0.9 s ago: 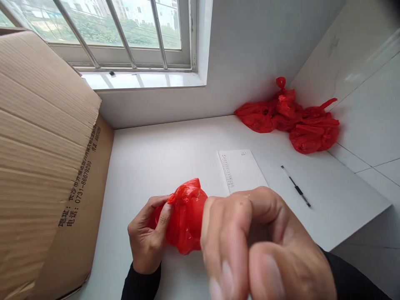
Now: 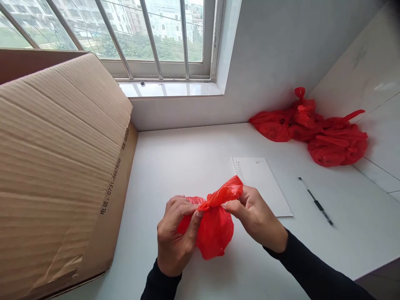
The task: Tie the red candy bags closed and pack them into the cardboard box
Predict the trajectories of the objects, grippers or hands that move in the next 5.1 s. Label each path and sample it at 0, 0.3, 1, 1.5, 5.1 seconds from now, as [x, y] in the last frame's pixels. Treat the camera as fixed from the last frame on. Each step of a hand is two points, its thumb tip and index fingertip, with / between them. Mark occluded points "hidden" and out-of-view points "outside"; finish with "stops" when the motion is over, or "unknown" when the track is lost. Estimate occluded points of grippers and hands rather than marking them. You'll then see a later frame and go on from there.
red plastic candy bag: [211, 225] [212, 224] [205, 226] [211, 210] [199, 231]
left hand: [198, 212]/[204, 214] [200, 212]/[206, 217] [192, 212]/[196, 208] [177, 211]/[188, 207] [165, 217]/[171, 221]
right hand: [221, 200]/[226, 209] [229, 191]/[236, 203] [213, 207]/[208, 193] [230, 187]/[225, 180] [214, 226]/[210, 227]

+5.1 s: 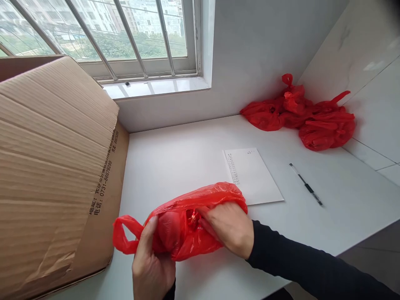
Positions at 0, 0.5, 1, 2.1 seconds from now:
left hand: [154, 213]/[162, 217] [153, 216]/[156, 219] [146, 221]/[151, 222] [150, 239]/[143, 213]

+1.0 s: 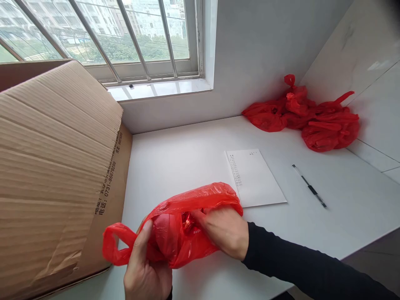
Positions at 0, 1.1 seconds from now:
left hand: [149, 220]/[154, 221] [154, 238]/[147, 213]

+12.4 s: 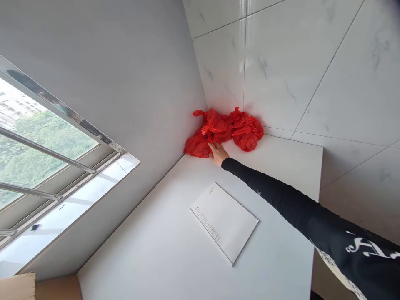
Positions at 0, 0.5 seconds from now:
small red plastic candy bag: [201, 148] [204, 162]
right hand: [208, 156]/[208, 147] [213, 159]/[214, 154]

